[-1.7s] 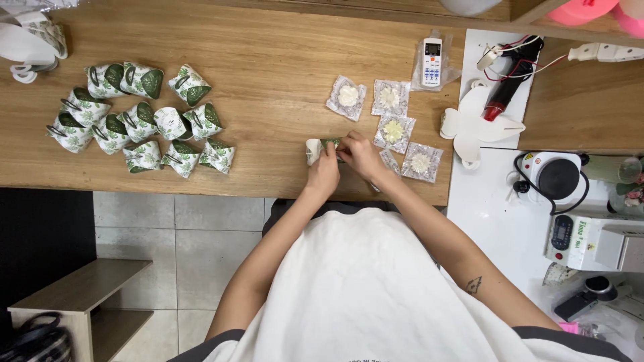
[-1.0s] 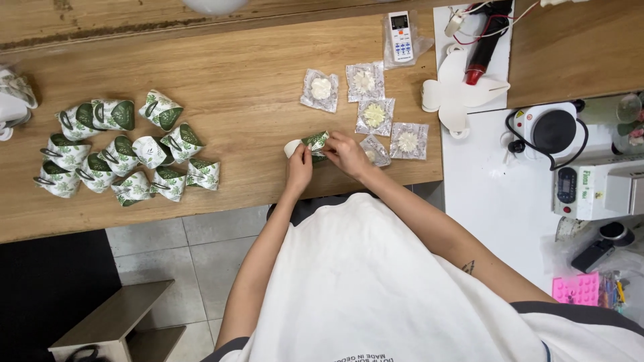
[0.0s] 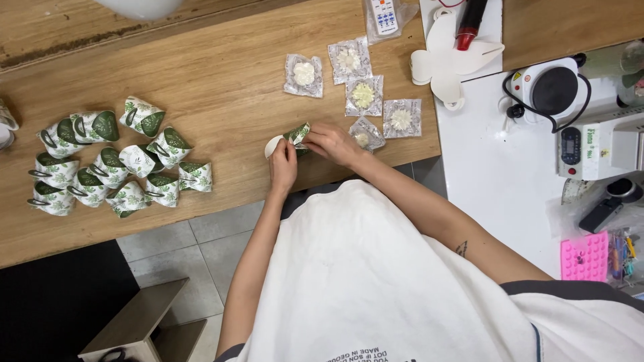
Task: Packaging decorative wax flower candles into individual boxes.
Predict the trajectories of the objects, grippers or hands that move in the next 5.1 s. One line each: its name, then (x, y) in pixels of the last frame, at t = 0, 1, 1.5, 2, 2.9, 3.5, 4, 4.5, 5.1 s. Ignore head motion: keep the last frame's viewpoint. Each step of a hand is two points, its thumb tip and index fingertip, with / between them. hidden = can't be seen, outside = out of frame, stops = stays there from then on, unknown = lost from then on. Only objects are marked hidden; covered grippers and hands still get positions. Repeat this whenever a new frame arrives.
green leaf-print paper box: (291, 140) (287, 152) (287, 146) (274, 143) (274, 143) (274, 143) (293, 143) (293, 145) (233, 88)
wrapped white flower candle: hidden (289, 147) (292, 150) (298, 128) (278, 134) (315, 137) (325, 119) (319, 121) (319, 121)
left hand: (290, 142)/(290, 149) (299, 162)/(280, 133) (308, 165)/(284, 132) (289, 125)/(278, 112) (296, 147)/(259, 103) (315, 156)/(295, 120) (287, 154)/(282, 136) (273, 151)/(270, 141) (209, 157)/(192, 165)
right hand: (308, 146)/(305, 140) (330, 143)/(325, 132) (305, 144)/(312, 140) (322, 104)/(318, 109) (321, 136)/(310, 107) (334, 120)/(335, 130) (344, 112)/(346, 96) (312, 142)/(317, 132) (271, 109)/(276, 105)

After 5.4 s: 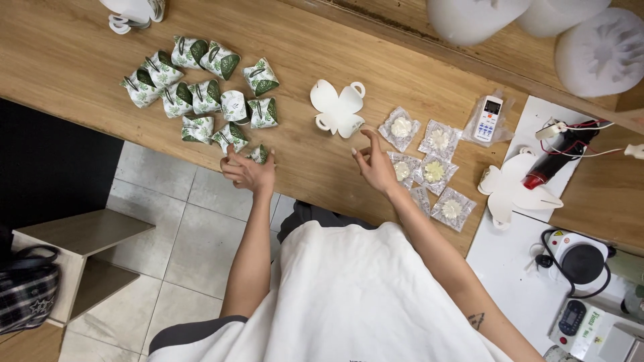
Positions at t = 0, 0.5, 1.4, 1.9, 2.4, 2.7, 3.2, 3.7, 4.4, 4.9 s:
green leaf-print paper box: (259, 155) (336, 190) (342, 185) (347, 184) (348, 176) (350, 177) (347, 178) (352, 171) (358, 176) (356, 176)
left hand: (271, 153)/(228, 145) (332, 200)/(341, 177) (336, 182)/(331, 182) (336, 179)/(335, 178) (343, 176)/(339, 174) (338, 181)/(333, 185) (360, 206)/(357, 198) (352, 170)/(347, 169) (356, 175)/(353, 175) (356, 175)/(353, 174)
right hand: (353, 150)/(363, 131) (341, 197)/(348, 163) (344, 190)/(343, 183) (352, 192)/(346, 183) (353, 192)/(362, 172) (365, 209)/(356, 191) (358, 184)/(355, 178) (365, 182)/(365, 176) (369, 184)/(370, 180) (362, 193)/(364, 169)

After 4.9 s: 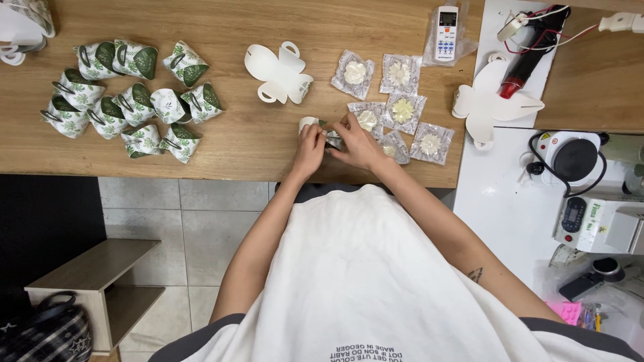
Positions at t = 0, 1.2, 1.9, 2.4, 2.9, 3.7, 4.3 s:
green leaf-print paper box: (322, 135) (322, 134) (303, 128) (303, 128) (311, 137) (298, 125) (288, 75)
wrapped small cream candle: hidden (322, 136) (339, 137) (334, 147) (373, 139) (356, 140) (356, 140)
left hand: (324, 132)/(321, 133) (323, 168)/(309, 116) (336, 133)/(333, 119) (316, 127)/(320, 128) (294, 130)/(274, 120) (275, 106)/(270, 95) (273, 64)/(271, 7)
right hand: (332, 152)/(327, 126) (336, 134)/(338, 128) (349, 115)/(344, 105) (345, 123)/(344, 134) (388, 121)/(385, 133) (370, 130)/(372, 117) (386, 134)/(388, 123)

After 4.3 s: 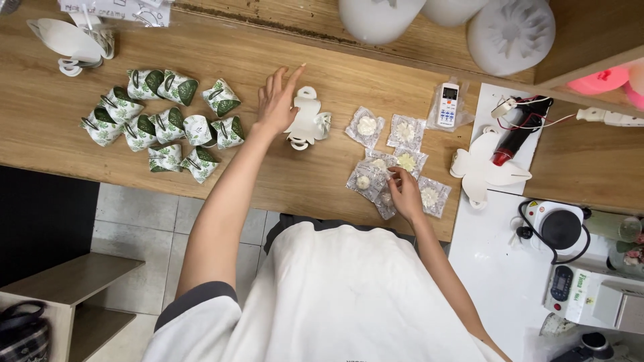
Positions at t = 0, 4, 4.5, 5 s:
green leaf-print paper box: (228, 133) (319, 180) stops
left hand: (295, 110)/(301, 66) (314, 192)/(301, 183) (311, 191)/(299, 176) (310, 194)/(305, 178)

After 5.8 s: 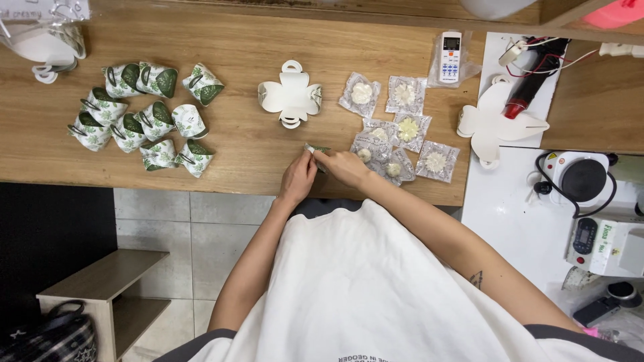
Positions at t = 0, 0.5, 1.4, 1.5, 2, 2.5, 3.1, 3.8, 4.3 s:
green leaf-print paper box: (318, 157) (319, 156) (312, 155) (313, 149) (320, 140) (321, 143) (325, 150) stops
left hand: (313, 161)/(312, 155) (319, 167)/(302, 153) (333, 176)/(330, 170) (325, 166)/(319, 161) (320, 141)/(313, 138) (321, 145)/(319, 138) (325, 150)/(322, 151) (319, 147)/(319, 151) (321, 181)/(319, 128)
right hand: (325, 165)/(319, 156) (327, 171)/(338, 161) (328, 155)/(327, 152) (328, 152)/(328, 149) (334, 151)/(332, 145) (335, 153)/(332, 146) (338, 154)/(339, 149) (336, 166)/(339, 148) (349, 159)/(344, 146)

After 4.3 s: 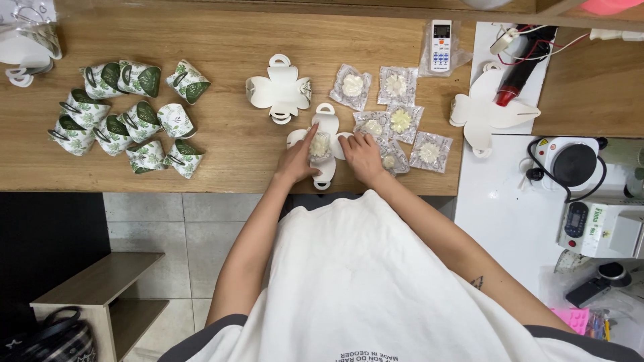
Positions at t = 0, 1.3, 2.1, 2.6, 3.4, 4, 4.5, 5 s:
green leaf-print paper box: (321, 147) (324, 144) (306, 124) (284, 79) (272, 82) stops
green leaf-print paper box: (176, 121) (176, 121) (176, 121) (176, 121) (176, 121) (181, 103) (304, 152) (328, 158)
wrapped ivory flower candle: (320, 146) (365, 117) (393, 97) stops
left hand: (318, 175)/(315, 122) (326, 150)/(315, 133) (294, 125)/(282, 107) (275, 94)/(252, 64) (259, 95)/(243, 82) (198, 123)/(157, 103) (294, 145)/(303, 157) (303, 140)/(296, 144)
right hand: (346, 153)/(341, 140) (383, 119)/(382, 116) (412, 125)/(424, 110) (417, 126)/(430, 111) (418, 129)/(430, 113) (408, 127)/(418, 111) (350, 152)/(349, 131) (332, 167)/(339, 145)

